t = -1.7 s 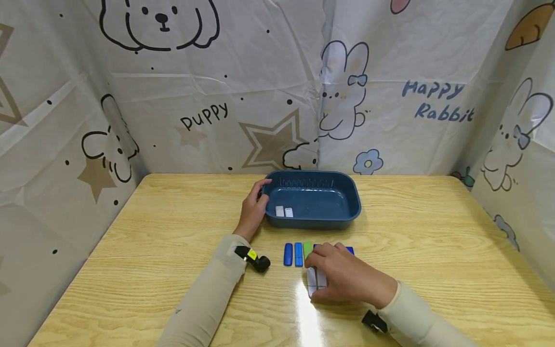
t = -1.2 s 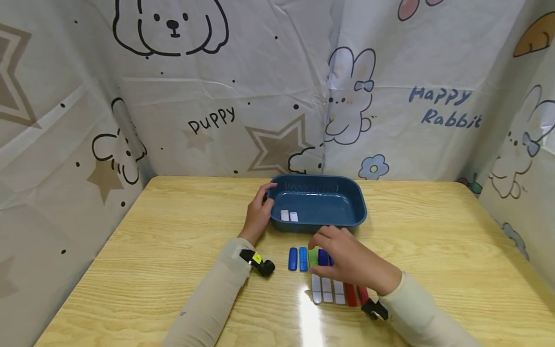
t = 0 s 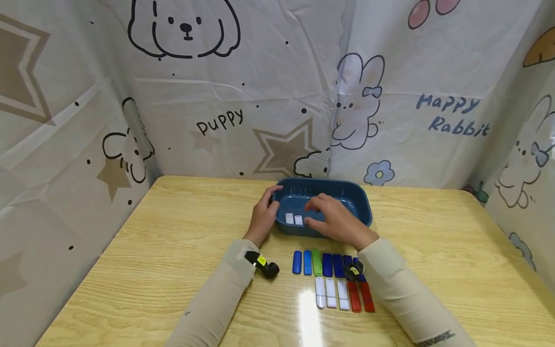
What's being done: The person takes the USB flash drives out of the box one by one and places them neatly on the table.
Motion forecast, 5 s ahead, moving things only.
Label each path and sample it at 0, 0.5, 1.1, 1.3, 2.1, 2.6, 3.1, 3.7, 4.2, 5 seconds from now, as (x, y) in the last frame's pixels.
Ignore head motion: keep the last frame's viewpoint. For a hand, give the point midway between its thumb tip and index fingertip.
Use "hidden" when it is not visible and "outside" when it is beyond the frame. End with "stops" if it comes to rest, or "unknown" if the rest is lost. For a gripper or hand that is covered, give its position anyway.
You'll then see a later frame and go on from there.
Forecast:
white USB flash drive: (298, 220) (298, 220) (298, 220) (298, 220) (301, 219) (300, 218) (303, 215) (320, 214) (326, 227) (323, 257)
right hand: (298, 215) (296, 208) (293, 210) (293, 214) (295, 217) (293, 215) (295, 208) (310, 206) (317, 218) (313, 247)

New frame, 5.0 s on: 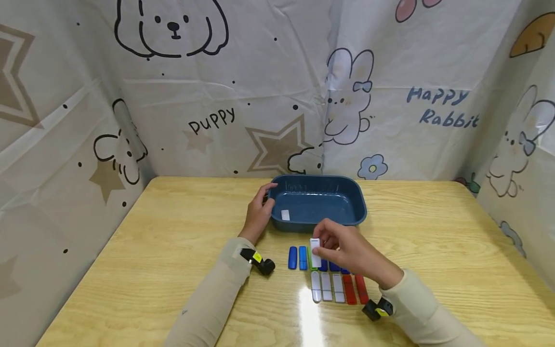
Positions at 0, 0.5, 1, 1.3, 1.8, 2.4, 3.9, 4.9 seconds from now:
white USB flash drive: (316, 253) (307, 269) (305, 280) (305, 281) (305, 283) (306, 282) (305, 283) (305, 287)
right hand: (307, 243) (298, 258) (294, 271) (292, 272) (292, 276) (295, 277) (295, 277) (295, 265)

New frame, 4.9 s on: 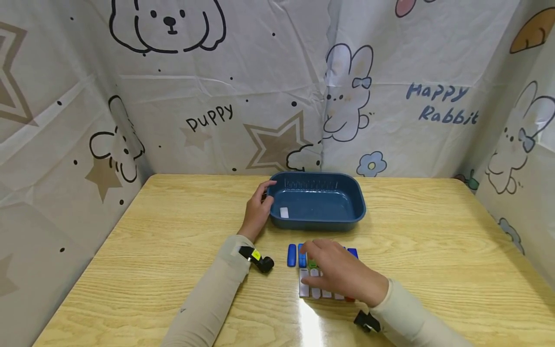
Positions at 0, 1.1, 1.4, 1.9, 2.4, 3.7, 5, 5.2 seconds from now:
right hand: (294, 263) (285, 219) (283, 211) (278, 203) (279, 199) (279, 211) (279, 198) (281, 198)

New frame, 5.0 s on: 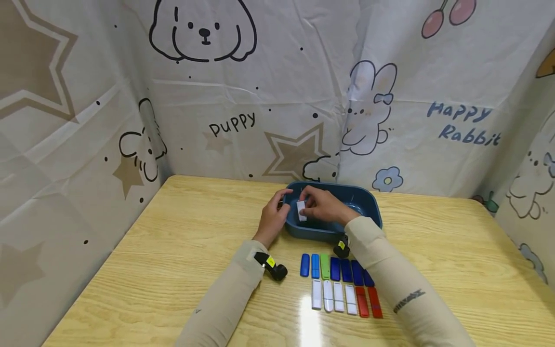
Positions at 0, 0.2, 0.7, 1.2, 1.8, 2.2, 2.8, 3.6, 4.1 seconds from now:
white USB flash drive: (302, 211) (304, 211) (315, 212) (321, 231) (324, 265) (321, 271) (313, 289) (304, 297) (304, 294)
right hand: (295, 206) (297, 205) (308, 207) (313, 226) (314, 258) (307, 264) (300, 282) (292, 291) (292, 289)

